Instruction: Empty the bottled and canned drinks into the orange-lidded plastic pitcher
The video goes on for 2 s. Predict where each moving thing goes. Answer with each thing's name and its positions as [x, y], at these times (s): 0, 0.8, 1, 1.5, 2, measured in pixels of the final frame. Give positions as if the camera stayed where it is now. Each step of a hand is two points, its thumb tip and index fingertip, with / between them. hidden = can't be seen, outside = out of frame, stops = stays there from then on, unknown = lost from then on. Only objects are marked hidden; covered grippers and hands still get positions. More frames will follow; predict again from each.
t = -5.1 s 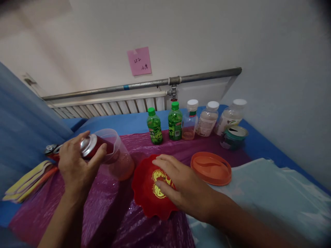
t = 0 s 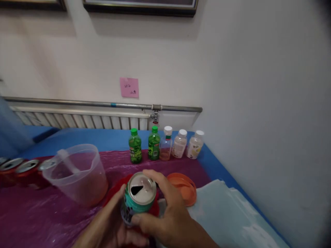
teal drink can: [139, 197] [35, 153] [49, 154] [72, 156] [71, 159]
left hand: [127, 188]/[142, 190] [29, 147]/[28, 142] [43, 145]/[34, 136] [71, 152]/[63, 138] [71, 154]/[62, 141]
right hand: [138, 214]/[140, 172] [139, 194]/[139, 172] [139, 193]/[139, 174] [143, 189]/[140, 175] [145, 188]/[142, 175]

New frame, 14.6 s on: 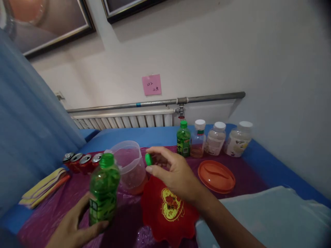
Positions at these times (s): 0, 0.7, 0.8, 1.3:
green tea bottle: [104, 192] [119, 211] [119, 211] [119, 208]
green bottle cap: [148, 160] [139, 182] stops
left hand: [106, 215]/[102, 192] [112, 235]/[115, 199] [114, 231]/[117, 200] [115, 228]/[118, 199]
right hand: [147, 168]/[143, 154] [136, 194]/[129, 180] [137, 192]/[132, 182] [138, 190]/[133, 185]

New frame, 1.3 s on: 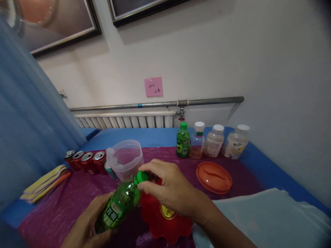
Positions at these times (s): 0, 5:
green tea bottle: [120, 204] [82, 148]
green tea bottle: [183, 141] [174, 180]
green bottle cap: [142, 178] [74, 138]
green bottle cap: [184, 125] [175, 134]
left hand: [116, 222]/[119, 195] [176, 199]/[165, 172]
right hand: [141, 185]/[136, 180] [205, 141]/[198, 122]

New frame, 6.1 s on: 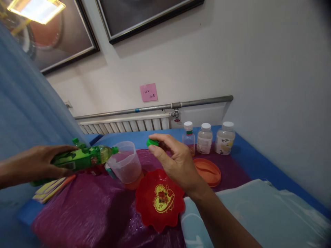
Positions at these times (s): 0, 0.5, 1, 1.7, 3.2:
green tea bottle: [80, 159] [96, 150] [100, 150] [100, 149] [105, 182]
green bottle cap: [153, 143] [155, 143] [155, 143] [155, 142] [140, 154]
left hand: [74, 164]/[77, 150] [87, 152]/[96, 146] [93, 153]/[97, 151] [93, 152]/[97, 150] [102, 194]/[103, 171]
right hand: [151, 146]/[147, 139] [152, 146]/[148, 139] [152, 147]/[148, 139] [156, 145]/[147, 136] [142, 158]/[135, 151]

